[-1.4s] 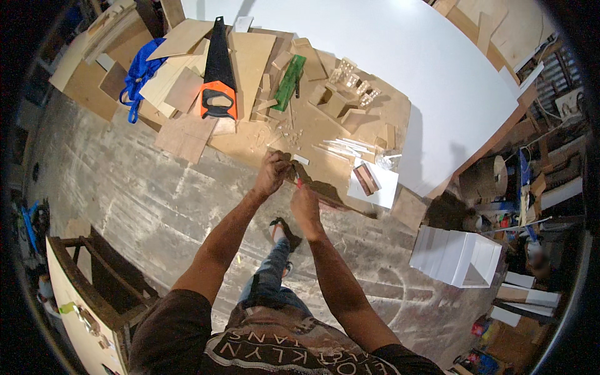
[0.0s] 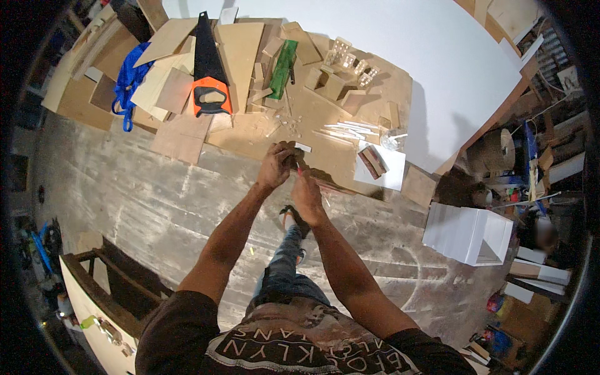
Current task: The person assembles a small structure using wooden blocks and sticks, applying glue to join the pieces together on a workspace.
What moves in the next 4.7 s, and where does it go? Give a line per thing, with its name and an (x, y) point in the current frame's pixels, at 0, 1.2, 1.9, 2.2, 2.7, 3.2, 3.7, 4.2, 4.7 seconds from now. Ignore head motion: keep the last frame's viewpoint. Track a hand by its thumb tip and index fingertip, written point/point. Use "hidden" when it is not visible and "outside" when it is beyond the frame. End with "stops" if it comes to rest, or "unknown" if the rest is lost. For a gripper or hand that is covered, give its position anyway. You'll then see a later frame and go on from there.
red utility knife: (299, 170) (334, 156) (347, 150) stops
short wooden stick piece: (292, 156) (297, 147) (367, 144) (385, 144) (389, 147) (371, 164) (370, 158) (395, 134) (398, 135)
thin glue applicator stick: hidden hidden hidden hidden (416, 131) (400, 138) (395, 139) (412, 135) (408, 137)
left hand: (291, 160)/(298, 153) (295, 148)/(299, 147) (364, 147)/(362, 144) (378, 148)/(376, 143) (389, 149)/(389, 146) (371, 166)/(370, 163) (368, 161)/(367, 156) (392, 138)/(389, 133) (392, 137)/(389, 129)
right hand: (299, 181)/(303, 178) (331, 164)/(337, 149) (377, 145)/(369, 140) (394, 144)/(390, 142) (393, 153)/(393, 146) (408, 141)/(409, 133) (402, 140)/(402, 136) (428, 138)/(428, 133) (425, 142)/(424, 137)

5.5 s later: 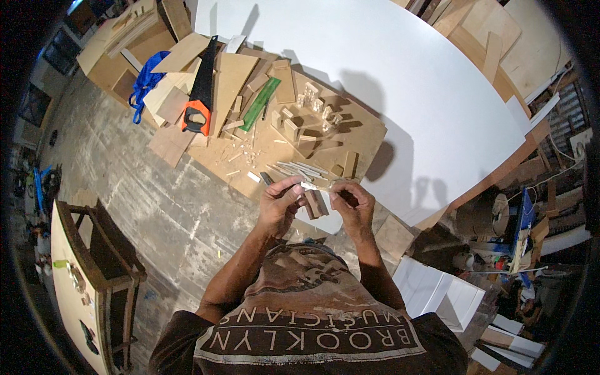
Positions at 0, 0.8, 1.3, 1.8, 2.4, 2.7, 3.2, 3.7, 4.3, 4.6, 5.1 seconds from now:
short wooden stick piece: (307, 186) (240, 237) (236, 238) (253, 228) (294, 206) (320, 182) (332, 135) (330, 129) stops
thin glue applicator stick: (322, 189) (337, 134) (338, 134) (350, 152) (342, 186) (346, 184) hidden hidden hidden hidden hidden
left hand: (298, 186)/(302, 178) (244, 239)/(242, 237) (245, 243)/(242, 241) (252, 228)/(251, 225) (295, 210)/(292, 206) (320, 184)/(319, 181) (333, 135)/(333, 134) (328, 130)/(331, 134) (329, 131)/(327, 134) (333, 130)/(330, 131) (332, 130)/(328, 129)
right hand: (333, 195)/(334, 192) (342, 138)/(343, 136) (340, 138)/(342, 135) (357, 160)/(357, 158) (348, 188)/(347, 183) (354, 187)/(353, 174) (395, 169)/(391, 155) (398, 167)/(392, 155) (396, 168)/(390, 160) (397, 169)/(394, 162) (389, 160)/(386, 154)

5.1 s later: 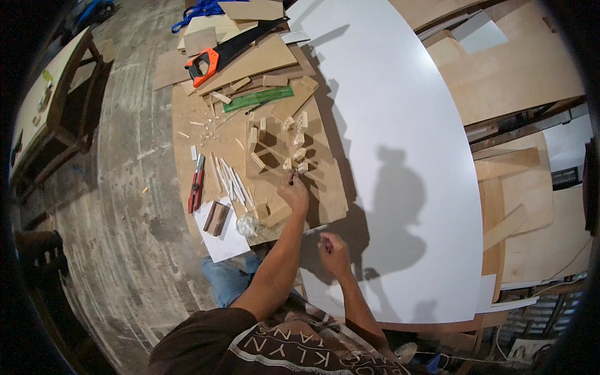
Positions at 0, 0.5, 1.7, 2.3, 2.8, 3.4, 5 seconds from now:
left hand: (295, 173)/(293, 170) (297, 174)/(296, 170) (291, 173)/(292, 172) (295, 171)/(299, 175) (295, 172)/(299, 172) (299, 177)/(296, 169) (204, 270)/(206, 272)
right hand: (321, 244)/(323, 236) (310, 168)/(307, 162) (309, 169)/(307, 162) (309, 169)/(306, 162) (309, 169)/(307, 162) (309, 169)/(307, 164) (305, 277)/(305, 283)

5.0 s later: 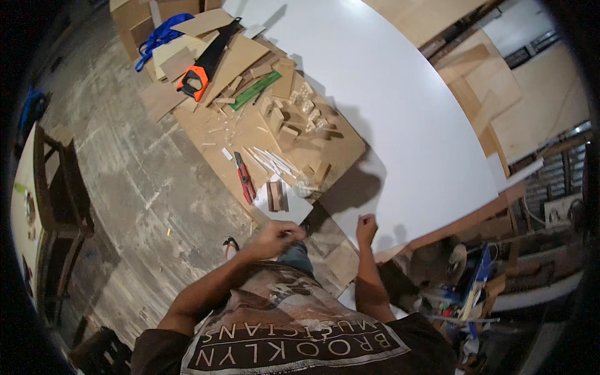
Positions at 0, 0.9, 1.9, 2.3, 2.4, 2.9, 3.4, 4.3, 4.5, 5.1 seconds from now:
short pale wooden strip: hidden hidden hidden hidden hidden hidden (206, 166) (228, 154) (237, 154) (288, 114)
left hand: (300, 234)/(300, 237) (193, 297)/(187, 294) (162, 211)/(160, 211) (171, 223)/(169, 223) (164, 233)/(162, 233) (161, 271)/(160, 273) (187, 168)/(190, 165) (220, 157)/(222, 161) (229, 156)/(232, 160) (284, 112)/(285, 114)
right hand: (360, 216)/(363, 220) (296, 305)/(300, 306) (266, 248)/(267, 253) (260, 168)/(262, 169) (264, 155)/(266, 155) (217, 148)/(214, 144) (210, 166)/(212, 162) (228, 158)/(233, 155) (238, 158)/(242, 156) (289, 181)/(290, 177)

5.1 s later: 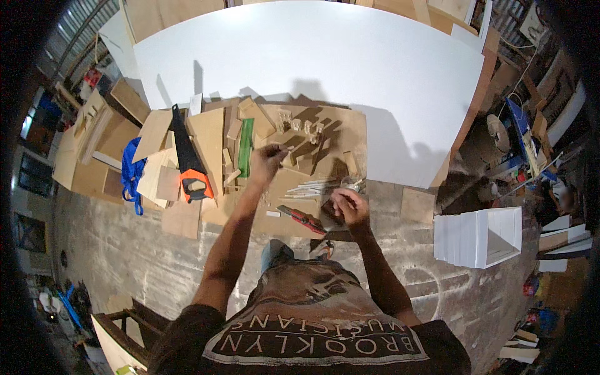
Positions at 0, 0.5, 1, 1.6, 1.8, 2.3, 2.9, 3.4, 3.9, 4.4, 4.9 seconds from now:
short pale wooden strip: (290, 149) (300, 132) (308, 141) stops
left hand: (286, 151)/(287, 152) (300, 131)/(298, 134) (306, 132)/(309, 134) (307, 136)/(306, 136) (306, 136)/(304, 135) stops
right hand: (338, 197)/(336, 193) (344, 205)/(343, 205) (303, 202)/(304, 200) (295, 204)/(298, 202) (292, 201)/(295, 199) (289, 200)/(292, 196) (287, 201)/(290, 197) (286, 202)/(289, 200) stops

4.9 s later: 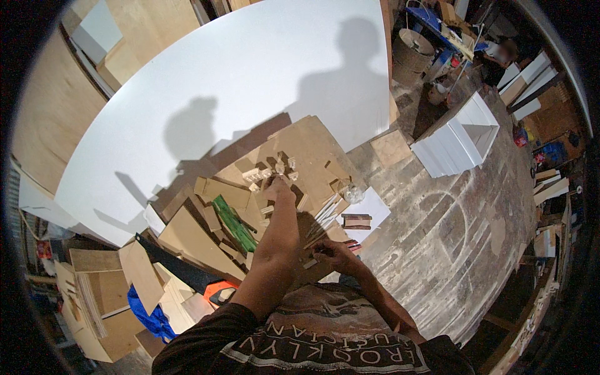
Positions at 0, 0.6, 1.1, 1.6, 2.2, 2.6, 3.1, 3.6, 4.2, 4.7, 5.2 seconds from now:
red utility knife: (351, 246) (351, 246) (351, 246) (351, 246) (351, 246) (325, 239) (320, 274) (311, 275) stops
short pale wooden strip: (277, 175) (282, 177) (283, 188) (301, 214) (332, 281) (291, 275) (294, 275) (295, 278) (296, 276) stops
left hand: (274, 177)/(269, 175) (282, 174)/(279, 177) (287, 191)/(282, 190) (307, 219)/(302, 215) (333, 284)/(329, 280) (298, 277)/(294, 277) (297, 279)/(296, 275) (299, 278)/(298, 277) (299, 278)/(297, 276) (300, 276)/(298, 273) (293, 276)/(291, 271)
right hand: (315, 256)/(314, 249) (317, 253)/(314, 246) (305, 197)/(303, 189) (316, 217)/(314, 214) (338, 283)/(336, 276) (337, 245)/(333, 237) (322, 287)/(323, 278) (312, 289)/(316, 282) (312, 290)/(316, 284) (314, 289)/(317, 280) (311, 287)/(315, 278)

